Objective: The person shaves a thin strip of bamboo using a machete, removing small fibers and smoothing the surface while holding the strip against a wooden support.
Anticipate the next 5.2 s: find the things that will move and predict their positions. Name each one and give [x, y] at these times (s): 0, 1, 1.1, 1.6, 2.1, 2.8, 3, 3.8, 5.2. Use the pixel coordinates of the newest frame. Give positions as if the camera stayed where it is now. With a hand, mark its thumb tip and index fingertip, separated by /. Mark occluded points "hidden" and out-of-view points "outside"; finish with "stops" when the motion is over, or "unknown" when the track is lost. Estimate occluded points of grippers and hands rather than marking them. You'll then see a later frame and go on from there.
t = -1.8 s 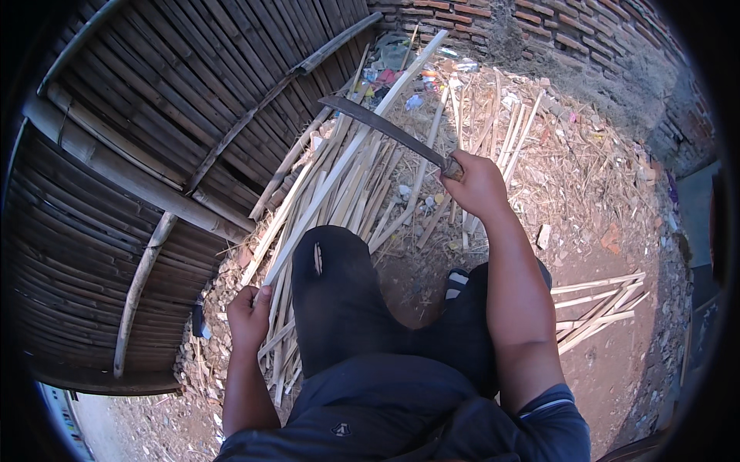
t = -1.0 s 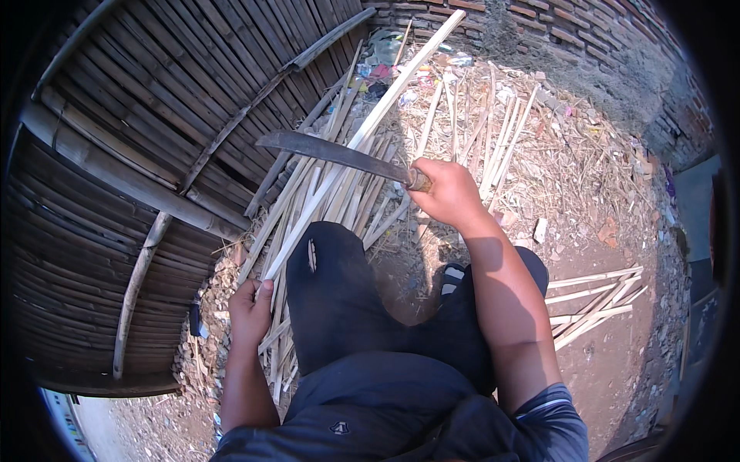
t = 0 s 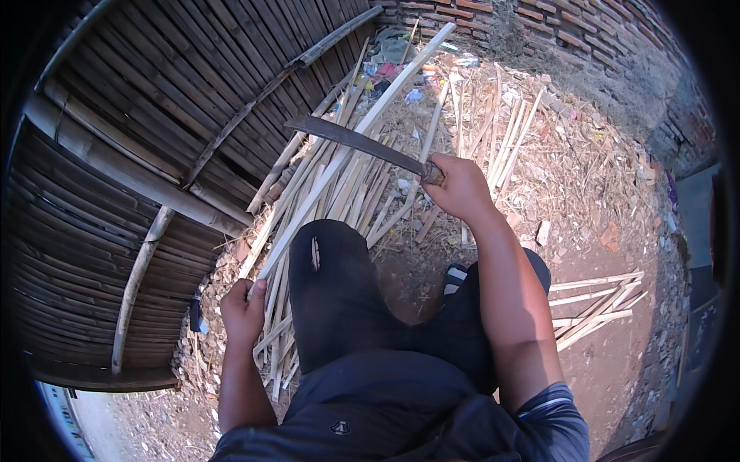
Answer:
machete with wooden handle: [370, 147] [341, 202] [339, 209] [333, 215] [335, 206] [332, 227] [385, 131] [343, 199] [403, 118]
long pale bamboo strip: [345, 149] [345, 144] [351, 154] [350, 168] [345, 161] [356, 169] [338, 164] [335, 167] [331, 159]
left hand: [263, 280]/[258, 295] [253, 281]/[245, 294] [252, 285]/[244, 298] [241, 298]/[232, 307] [240, 293]/[228, 303] [248, 288]/[231, 294] [239, 287]/[224, 294] [234, 286]/[212, 295] [222, 298]/[205, 303]
right hand: [424, 185]/[431, 171] [411, 203]/[415, 188] [410, 206]/[413, 191] [405, 212]/[407, 194] [406, 212]/[409, 194] [405, 217]/[410, 201] [432, 181]/[438, 166] [408, 211]/[420, 192] [443, 171]/[453, 155]

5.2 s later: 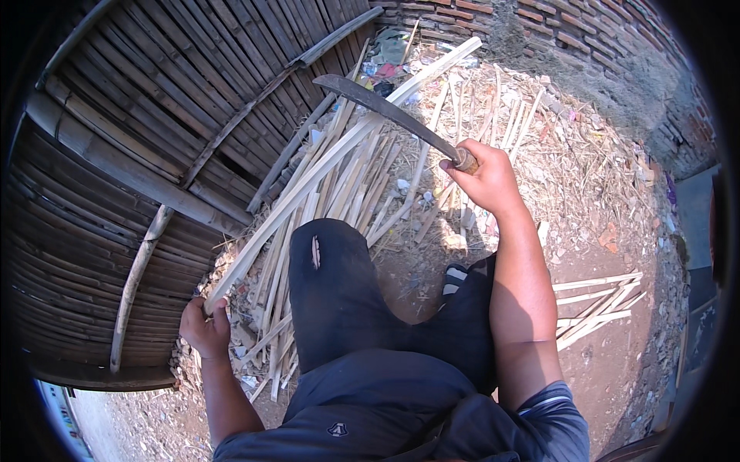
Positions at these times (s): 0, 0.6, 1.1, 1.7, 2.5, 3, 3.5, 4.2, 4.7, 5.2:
machete with wooden handle: [402, 118] [420, 108] [374, 87] [384, 115] [386, 110] [388, 111] [374, 126] [331, 212] [330, 198] [351, 157]
long pale bamboo strip: [331, 158] [333, 176] [315, 173] [326, 191] [331, 191] [333, 190] [344, 183] [344, 175] [342, 174] [352, 149]
left hand: [221, 297]/[204, 302] [247, 297]/[235, 303] [255, 298]/[249, 303] [270, 302]/[264, 307] [278, 301]/[272, 304] [280, 299]/[274, 303] [284, 295]/[276, 299] [271, 297]/[265, 300] [270, 295]/[258, 296] [304, 272]/[276, 255]
right hand: [443, 170]/[452, 155] [445, 162]/[461, 159] [417, 145]/[435, 142] [423, 164]/[446, 166] [423, 163]/[444, 166] [426, 166]/[442, 163] [418, 175]/[437, 174] [406, 209]/[410, 192] [404, 200]/[415, 186] [415, 196]/[424, 180]

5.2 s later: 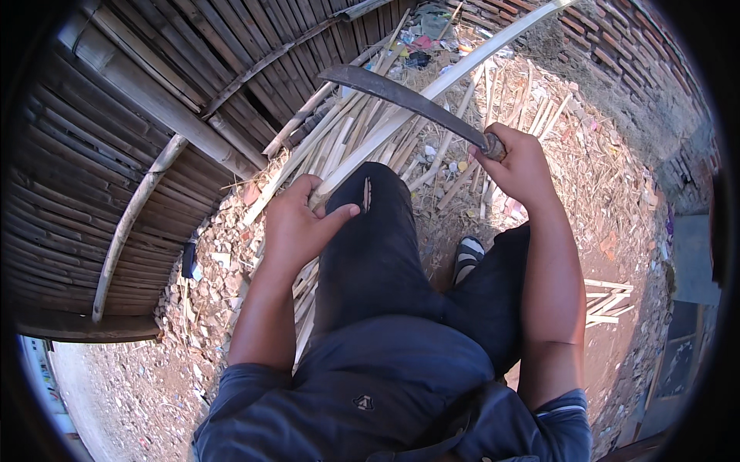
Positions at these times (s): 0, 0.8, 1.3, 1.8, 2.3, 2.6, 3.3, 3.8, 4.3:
machete with wooden handle: [419, 104] [514, 80] [394, 85] [383, 96] [470, 89] [444, 122] [441, 139] [428, 132] [435, 134]
long pale bamboo strip: [425, 96] [485, 81] [455, 82] [449, 92] [394, 81] [387, 87] [373, 95] [369, 98] [370, 101]
left hand: [350, 212]/[318, 191] [416, 126]/[413, 119] [386, 4]/[410, 24] outside [341, 25]/[375, 33] [327, 31]/[356, 37] [312, 42]/[330, 40] [304, 47]/[323, 39] [302, 54]/[326, 45]
right hand: [476, 155]/[485, 142] [496, 48]/[499, 55] [448, 129]/[448, 117] [450, 153]/[444, 140] [470, 122]/[480, 125] [441, 149]/[452, 151] [429, 167]/[437, 175] [417, 154]/[421, 163] [424, 157]/[425, 168]

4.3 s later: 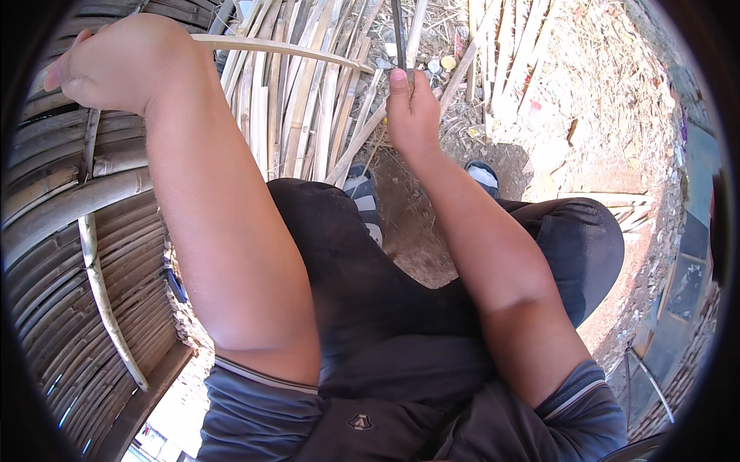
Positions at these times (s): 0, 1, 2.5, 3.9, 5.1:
machete with wooden handle: [399, 35] [368, 62] [375, 99] [381, 84] [393, 49]
left hand: [63, 98]/[105, 25] [72, 92]/[112, 25] [84, 68]/[130, 14] stops
right hand: [389, 80]/[395, 90] [379, 107]/[388, 116] [384, 126]/[400, 135] [392, 103]/[385, 131] [398, 96]/[396, 111]

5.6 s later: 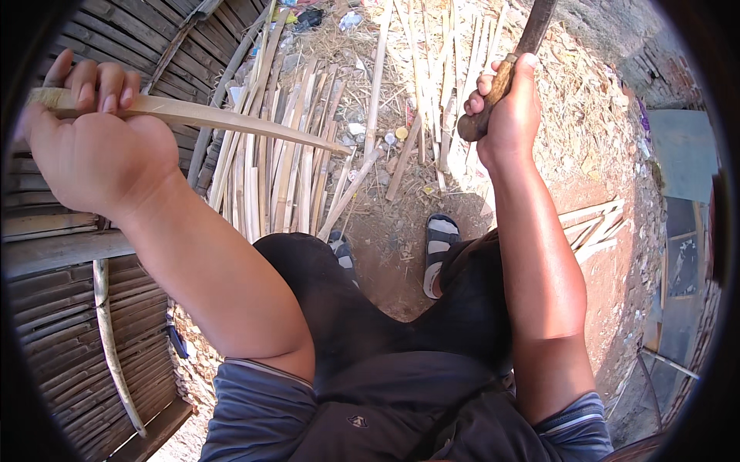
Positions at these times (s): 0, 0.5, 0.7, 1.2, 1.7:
machete with wooden handle: [528, 44] [586, 72] [523, 65] [381, 63] [208, 190]
long pale bamboo strip: [225, 119] [429, 83] stops
left hand: [46, 101]/[78, 57] [428, 124]/[406, 105] [468, 173]/[436, 149] [348, 129]/[334, 134] [213, 230]/[202, 229]
right hand: [531, 57]/[493, 67] [589, 90]/[546, 91] [521, 83]/[486, 94] [420, 82]/[399, 84] [436, 83]/[418, 82]

